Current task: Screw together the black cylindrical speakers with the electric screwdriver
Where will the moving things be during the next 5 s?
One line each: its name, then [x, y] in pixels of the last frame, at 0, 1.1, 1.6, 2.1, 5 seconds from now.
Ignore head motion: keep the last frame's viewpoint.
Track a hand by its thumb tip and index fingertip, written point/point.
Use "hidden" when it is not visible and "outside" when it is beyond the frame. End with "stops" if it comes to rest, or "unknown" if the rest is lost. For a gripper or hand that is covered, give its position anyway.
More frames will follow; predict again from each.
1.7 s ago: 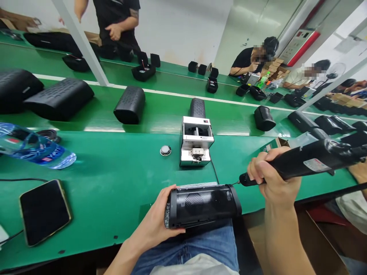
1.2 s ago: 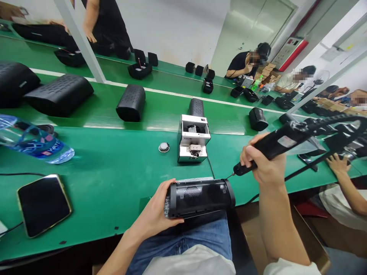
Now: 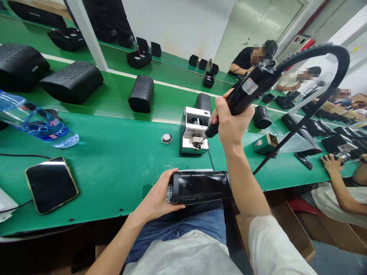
black electric screwdriver: [244, 93] hidden hidden hidden [277, 113]
black cylindrical speaker: [200, 187] hidden hidden [220, 184] [201, 186]

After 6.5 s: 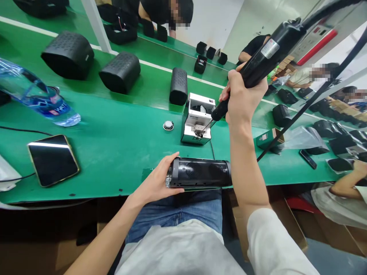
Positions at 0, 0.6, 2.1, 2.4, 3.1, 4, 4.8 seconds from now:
black electric screwdriver: [258, 67] [232, 72] hidden [244, 180] [302, 169] [256, 71] [342, 200]
right hand: [227, 65]/[237, 75] [208, 79]/[215, 74] unknown

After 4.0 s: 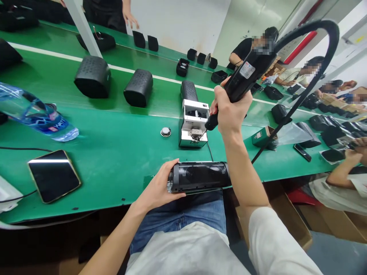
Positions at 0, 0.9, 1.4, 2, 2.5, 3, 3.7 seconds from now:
black electric screwdriver: [241, 80] [312, 187] [231, 165] [295, 169] [244, 82] [244, 78] [325, 101]
right hand: [216, 82]/[223, 88] [295, 182]/[322, 174] [206, 166]/[225, 165] [246, 183]/[260, 166] [217, 79]/[224, 92] [218, 79]/[224, 92] [269, 100]/[276, 107]

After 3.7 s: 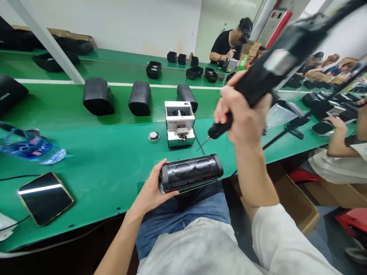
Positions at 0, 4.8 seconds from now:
black electric screwdriver: [264, 76] [256, 168]
black cylindrical speaker: [190, 173] [235, 97]
black cylindrical speaker: [140, 98] [166, 155]
left hand: [175, 188]/[166, 160] [160, 174]/[145, 142]
right hand: [218, 85]/[229, 91] [263, 159]/[255, 158]

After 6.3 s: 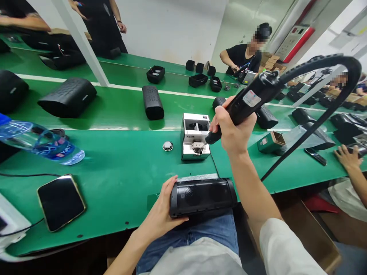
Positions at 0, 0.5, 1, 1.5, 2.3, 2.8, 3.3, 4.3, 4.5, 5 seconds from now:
black electric screwdriver: [244, 105] [236, 95] [229, 101] [235, 103] [205, 125] [187, 148] [185, 149] [271, 117] [287, 111] [240, 99]
left hand: [184, 214]/[176, 178] [184, 213]/[172, 177] [184, 221]/[171, 178] [187, 216]/[174, 175] [189, 220]/[175, 178] [192, 233]/[180, 179] [192, 224]/[179, 180] [186, 217]/[175, 178] [184, 213]/[177, 178] [184, 212]/[178, 178]
right hand: [214, 105]/[223, 113] [210, 96]/[216, 100] [209, 102]/[216, 103] [208, 102]/[216, 110] [168, 135]/[179, 130] [158, 154]/[170, 155] [161, 155]/[172, 152] unknown

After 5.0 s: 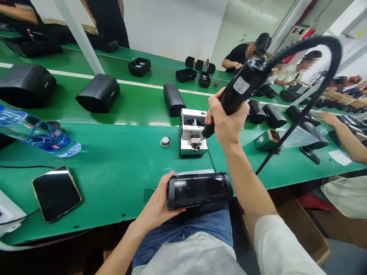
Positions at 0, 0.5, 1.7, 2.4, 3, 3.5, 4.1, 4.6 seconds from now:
black electric screwdriver: [236, 92] [231, 96] [196, 142] [258, 96] [231, 87] [232, 96] [260, 121] [270, 136]
black cylindrical speaker: [199, 189] [200, 189] [190, 192] [200, 189] stops
left hand: [181, 205]/[174, 172] [181, 205]/[175, 172] [179, 196]/[170, 172] [181, 206]/[174, 172] [180, 207]/[173, 173] [182, 210]/[174, 173] [183, 204]/[176, 172] [183, 204]/[176, 173]
right hand: [208, 92]/[216, 103] [205, 97]/[213, 106] [164, 159]/[190, 154] [226, 91]/[233, 102] [207, 95]/[213, 97] [206, 98]/[212, 104] [245, 107]/[255, 116] [254, 127]/[272, 132]

